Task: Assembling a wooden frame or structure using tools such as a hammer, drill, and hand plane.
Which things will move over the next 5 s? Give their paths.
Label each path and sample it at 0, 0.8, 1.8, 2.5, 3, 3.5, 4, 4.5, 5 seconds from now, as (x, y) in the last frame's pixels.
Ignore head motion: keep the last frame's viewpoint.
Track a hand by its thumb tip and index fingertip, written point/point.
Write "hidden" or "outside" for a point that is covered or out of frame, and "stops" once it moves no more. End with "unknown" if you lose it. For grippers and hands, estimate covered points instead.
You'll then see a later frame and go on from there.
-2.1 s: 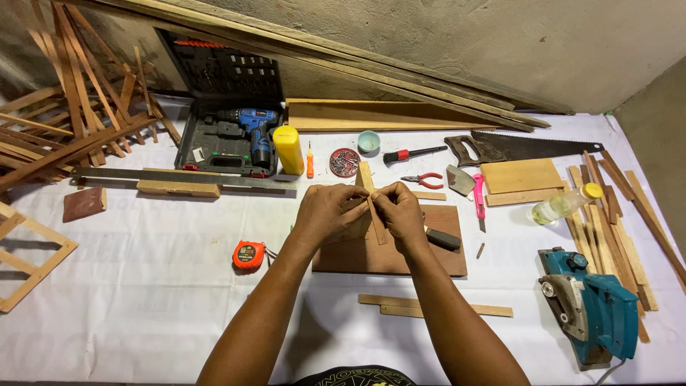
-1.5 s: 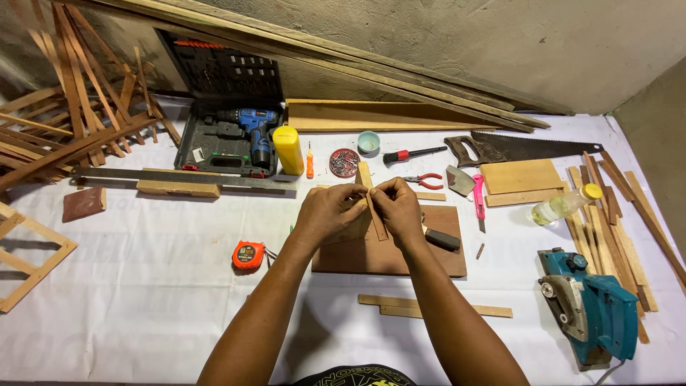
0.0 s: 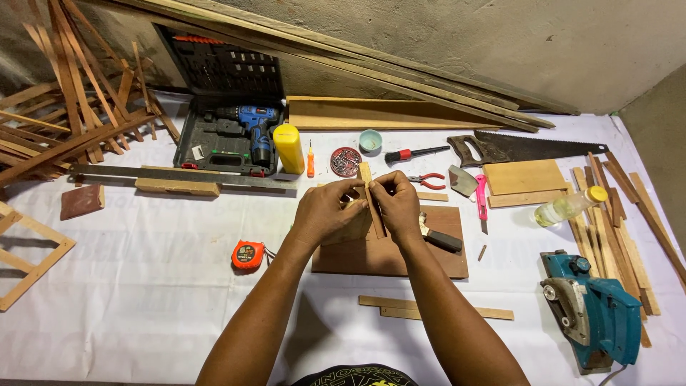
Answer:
short brown wooden strip: (375, 213) (383, 207) (382, 275) (392, 271) stops
L-shaped wooden board assembly: (359, 193) (359, 193) (359, 193) (359, 193) (363, 220) (386, 222) (392, 219) stops
left hand: (366, 204)/(361, 183) (378, 199)/(366, 184) (376, 267)/(365, 266) (389, 227)/(388, 213) (338, 236)/(336, 219) (362, 241)/(356, 218) (328, 233)/(327, 232) (328, 193)/(329, 184) (335, 178)/(338, 173)
right hand: (372, 182)/(376, 185) (382, 212)/(387, 196) (386, 269)/(384, 262) (373, 212)/(374, 200) (383, 236)/(378, 230) (412, 237)/(403, 231) (327, 249)/(330, 243) (332, 191)/(336, 187) (337, 177)/(343, 176)

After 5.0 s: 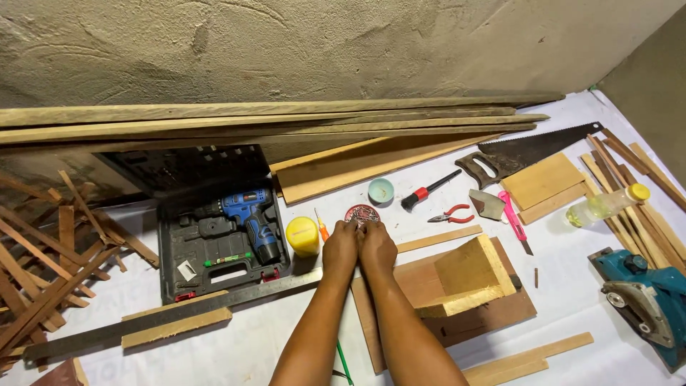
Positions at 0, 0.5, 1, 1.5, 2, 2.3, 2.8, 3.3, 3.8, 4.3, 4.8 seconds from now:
short brown wooden strip: (461, 329) (461, 329) (461, 329) (461, 329) (461, 329) hidden hidden hidden hidden hidden (483, 313)
small metal nail: hidden hidden (362, 235) (362, 285) (418, 340) hidden hidden hidden hidden hidden hidden
left hand: (356, 232)/(355, 224) (360, 231)/(361, 220) (362, 236)/(359, 227) (359, 282)/(358, 273) (418, 341)/(412, 337) (456, 327)/(447, 320) (464, 322)/(460, 306) (461, 321)/(461, 307) (462, 318)/(458, 307) (467, 320)/(460, 309) (487, 318)/(472, 308)
right hand: (359, 231)/(364, 227) (365, 227)/(368, 228) (368, 228)/(364, 227) (364, 280)/(362, 277) (422, 334)/(418, 329) (471, 329)/(467, 322) (487, 318)/(482, 312) (490, 321)/(485, 311) (487, 320)/(481, 311) (489, 313)/(486, 303) (475, 302)/(468, 303)

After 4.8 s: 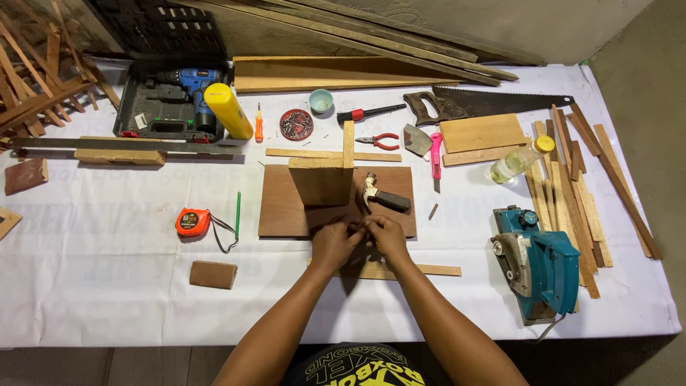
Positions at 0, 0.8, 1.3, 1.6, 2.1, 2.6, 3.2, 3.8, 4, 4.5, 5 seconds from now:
short brown wooden strip: (364, 227) (362, 184) (353, 176) stops
left hand: (364, 230)/(358, 222) (348, 168)/(346, 140) (345, 161)/(343, 143) (343, 161)/(342, 144) (344, 157)/(342, 146) (344, 155)/(342, 143) (349, 159)/(342, 143) (349, 150)/(346, 146) (348, 149)/(344, 148) stops
right hand: (367, 222)/(364, 223) (364, 150)/(360, 151) (353, 149)/(352, 147) (353, 152)/(352, 145) (355, 153)/(352, 149) (352, 151)/(349, 147) (355, 150)/(352, 147) (355, 147)/(355, 148) (355, 148)/(354, 149) (361, 148)/(357, 145) (354, 155)/(352, 152)

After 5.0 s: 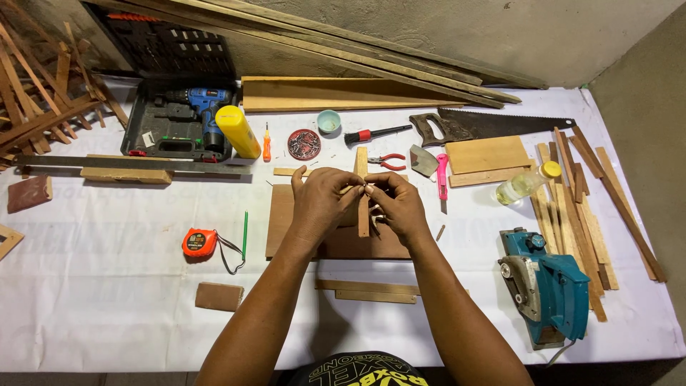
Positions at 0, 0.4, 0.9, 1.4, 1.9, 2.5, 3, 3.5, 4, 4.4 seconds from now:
claw hammer with black handle: (378, 217) (385, 215) (403, 174) (396, 187) (399, 178) (393, 186) (395, 182) (391, 183) (387, 188) (389, 182)
left hand: (363, 188)/(358, 185) (363, 188)/(359, 188) (363, 189)/(358, 186) (364, 189)/(360, 187) (362, 187)/(360, 187) (364, 190)/(359, 186) (372, 205)/(361, 184) stops
right hand: (368, 188)/(366, 184) (381, 227)/(388, 208) (406, 182)/(402, 178) (391, 193)/(395, 186) (395, 190)/(400, 181) (389, 192)/(394, 176) (394, 190)/(397, 177) (390, 191)/(396, 186) (386, 193)/(389, 180) (390, 188)/(395, 173)

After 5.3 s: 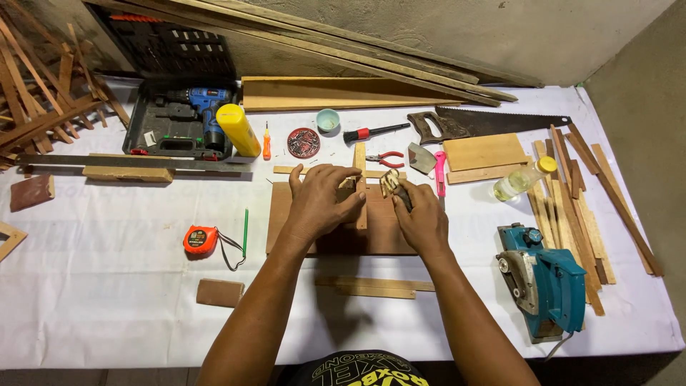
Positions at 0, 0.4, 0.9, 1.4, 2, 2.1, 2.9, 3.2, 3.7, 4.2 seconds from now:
L-shaped wooden board assembly: (349, 184) (350, 189) (352, 190) (333, 199) (333, 189) stops
claw hammer with black handle: (398, 191) (390, 223) (388, 230) stops
blue cordless drill: (208, 107) (208, 107) (208, 107) (208, 107) (208, 107) (208, 107) (208, 107) (214, 104) (203, 97) (140, 119)
left hand: (363, 197)/(356, 174) (348, 196)/(346, 174) (351, 202)/(346, 173) (308, 222)/(291, 189) (188, 221)/(193, 213) (181, 214)/(185, 207) (188, 122)/(191, 117) (200, 112)/(202, 95) (192, 109)/(195, 87) (132, 141)/(136, 109)
right hand: (396, 199)/(401, 182) (386, 236)/(392, 216) (369, 211)/(377, 187) (305, 252)/(310, 248) (208, 218)/(212, 212) (195, 211)/(200, 204) (186, 126)/(198, 117) (204, 131)/(214, 105) (199, 128)/(204, 97) (154, 158)/(143, 118)

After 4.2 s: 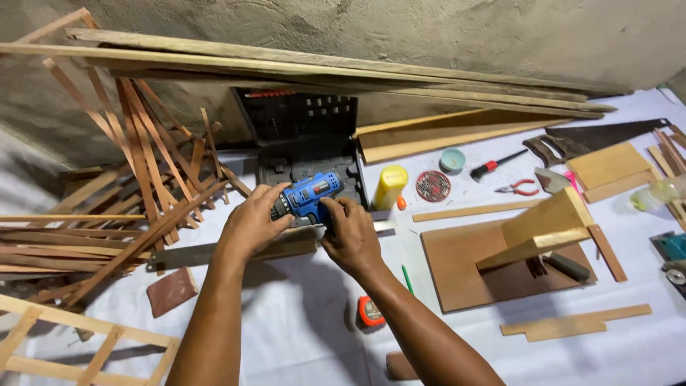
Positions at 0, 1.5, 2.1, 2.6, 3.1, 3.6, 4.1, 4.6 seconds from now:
short brown wooden strip: (608, 253) (608, 253) (608, 253) (608, 253) (608, 253) (576, 245) (503, 257) (493, 270)
L-shaped wooden board assembly: (541, 232) (541, 232) (541, 232) (541, 232) (541, 232) (523, 233) (458, 240) (479, 251)
blue cordless drill: (313, 197) (475, 304) (614, 301) (616, 266) (636, 268) stops
left hand: (293, 220)/(287, 183) (453, 315)/(450, 285) (578, 309)/(586, 281) (576, 265)/(581, 245) (571, 281)/(563, 273) (496, 257)/(492, 236) (469, 259)/(479, 235) (476, 268)/(486, 240)
right hand: (328, 236)/(326, 198) (482, 341)/(487, 304) (611, 338)/(618, 303) (608, 298)/(620, 266) (580, 272)/(580, 252) (519, 252)/(514, 245) (445, 266)/(433, 261) (474, 292)/(462, 283)

